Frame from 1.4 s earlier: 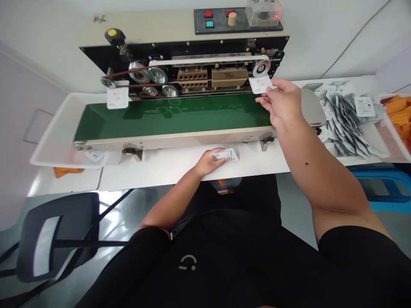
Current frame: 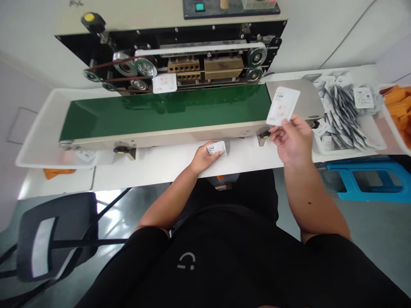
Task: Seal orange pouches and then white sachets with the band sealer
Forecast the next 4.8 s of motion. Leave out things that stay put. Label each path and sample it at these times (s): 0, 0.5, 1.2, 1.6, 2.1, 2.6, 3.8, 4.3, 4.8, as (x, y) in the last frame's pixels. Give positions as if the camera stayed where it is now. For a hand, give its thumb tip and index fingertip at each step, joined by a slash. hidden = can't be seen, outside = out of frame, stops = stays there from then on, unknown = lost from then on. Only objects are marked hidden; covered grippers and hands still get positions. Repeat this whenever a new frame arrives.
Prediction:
white sachet: (283, 106) (274, 77) (221, 80) (221, 80) (221, 80) (221, 80) (221, 80) hidden hidden
white sachet: (216, 148) (215, 148) (213, 149) (219, 147) (248, 127) (268, 70) (182, 65) stops
left hand: (223, 153)/(219, 148) (223, 153)/(219, 150) (220, 151)/(218, 147) (222, 151)/(221, 147) (224, 157)/(222, 146) (224, 160)/(224, 146) (224, 160)/(224, 149) (224, 158)/(225, 150) (225, 158)/(227, 151)
right hand: (282, 118)/(279, 121) (279, 86)/(281, 88) (236, 146)/(236, 137) (228, 154)/(226, 156) (248, 140)/(247, 145) (283, 89)/(280, 90) (309, 94)/(309, 93) (338, 111)/(360, 103) (343, 105)/(361, 97)

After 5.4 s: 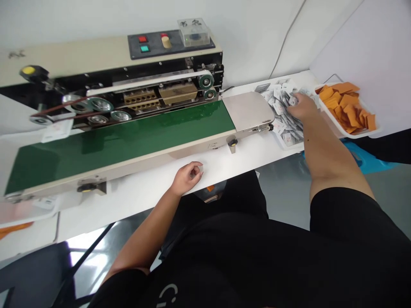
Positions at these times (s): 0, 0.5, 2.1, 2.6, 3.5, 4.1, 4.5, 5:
bunch of white sachets: hidden hidden (312, 97) (229, 160) (203, 172) (205, 170) (203, 170) (195, 173)
left hand: (201, 173)/(202, 167) (201, 174)/(203, 170) (197, 174)/(201, 172) (204, 180)/(196, 159) (205, 175)/(199, 156) (206, 174)/(199, 155) (204, 174)/(197, 156) (196, 178)/(185, 172)
right hand: (289, 108)/(296, 104) (285, 104)/(293, 101) (306, 100)/(324, 84) (226, 169)/(231, 151) (204, 169)/(204, 157) (208, 180)/(203, 152) (202, 178)/(203, 153) (202, 174)/(190, 170)

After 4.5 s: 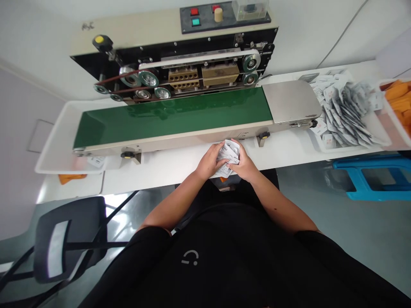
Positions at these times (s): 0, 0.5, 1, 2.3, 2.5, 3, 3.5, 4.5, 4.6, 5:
white sachet: hidden hidden hidden hidden (240, 149) (265, 143) (277, 77) (217, 86) stops
left hand: (228, 162)/(224, 142) (222, 163)/(215, 154) (230, 164)/(225, 147) (231, 166)/(224, 144) (229, 167)/(220, 145) (226, 163)/(218, 148) (227, 163)/(220, 147) stops
right hand: (226, 165)/(231, 140) (228, 161)/(218, 154) (225, 162)/(226, 142) (240, 151)/(242, 150) (243, 148)/(242, 148) (271, 134)/(264, 138) (280, 90)/(283, 77) (246, 143)/(246, 139) (235, 157)/(235, 146) (238, 154)/(232, 149)

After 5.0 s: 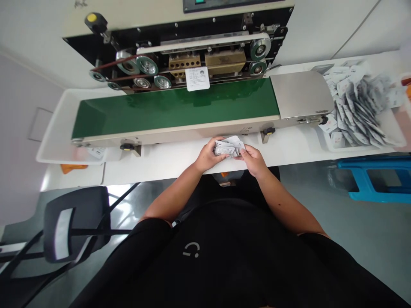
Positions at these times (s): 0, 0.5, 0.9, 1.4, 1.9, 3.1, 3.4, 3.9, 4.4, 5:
white sachet: hidden hidden hidden hidden (242, 153) (271, 66) (250, 72) (220, 74) stops
white sachet: hidden hidden hidden hidden hidden hidden hidden hidden (257, 145) (288, 70)
right hand: (240, 149)/(234, 145) (238, 150)/(240, 143) (232, 152)/(235, 146) (245, 145)/(246, 146) (250, 150)/(253, 148) (271, 73)/(277, 74) (254, 70)/(263, 70) (240, 154)/(242, 152) (264, 147)/(261, 141) (292, 82)/(302, 72)

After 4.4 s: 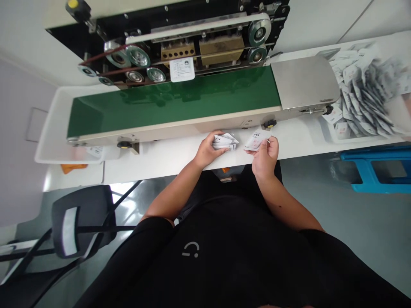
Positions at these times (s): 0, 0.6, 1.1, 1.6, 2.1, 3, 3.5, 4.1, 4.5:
white sachet: (257, 139) (290, 55) (259, 57) (67, 98) stops
white sachet: hidden hidden hidden hidden hidden (301, 68) (267, 51) (69, 80) (69, 80)
right hand: (264, 141)/(261, 135) (295, 70)/(305, 58) (269, 64)/(278, 56) (252, 121)/(257, 124) (237, 144)/(235, 147) (301, 86)/(303, 90) (281, 69)/(281, 61) (260, 110)/(260, 112) (241, 147)/(242, 148)

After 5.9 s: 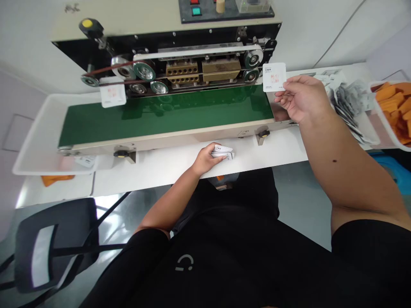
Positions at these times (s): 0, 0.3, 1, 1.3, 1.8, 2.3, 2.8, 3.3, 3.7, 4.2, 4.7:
white sachet: (274, 77) (258, 75) (218, 83) (218, 83) (218, 83) (218, 83) (218, 83) (218, 83) hidden hidden hidden
white sachet: hidden hidden hidden hidden (244, 145) (289, 78) (270, 72) (264, 77) (239, 79) (212, 82) (212, 82)
left hand: (226, 158)/(221, 150) (226, 158)/(222, 150) (226, 156)/(221, 147) (225, 156)/(219, 147) (226, 157)/(224, 149) (225, 156)/(224, 149) (226, 156)/(225, 151) (227, 158)/(226, 152) (226, 156)/(225, 151) (220, 151)/(217, 149) (221, 151)/(219, 150)
right hand: (281, 87)/(285, 83) (268, 85)/(268, 81) (244, 149)/(243, 146) (238, 152)/(235, 149) (251, 149)/(248, 152) (280, 90)/(289, 84) (279, 82)/(277, 82) (274, 84)/(274, 84) (248, 74)/(249, 81) (247, 146)/(247, 145) (236, 150)/(233, 150)

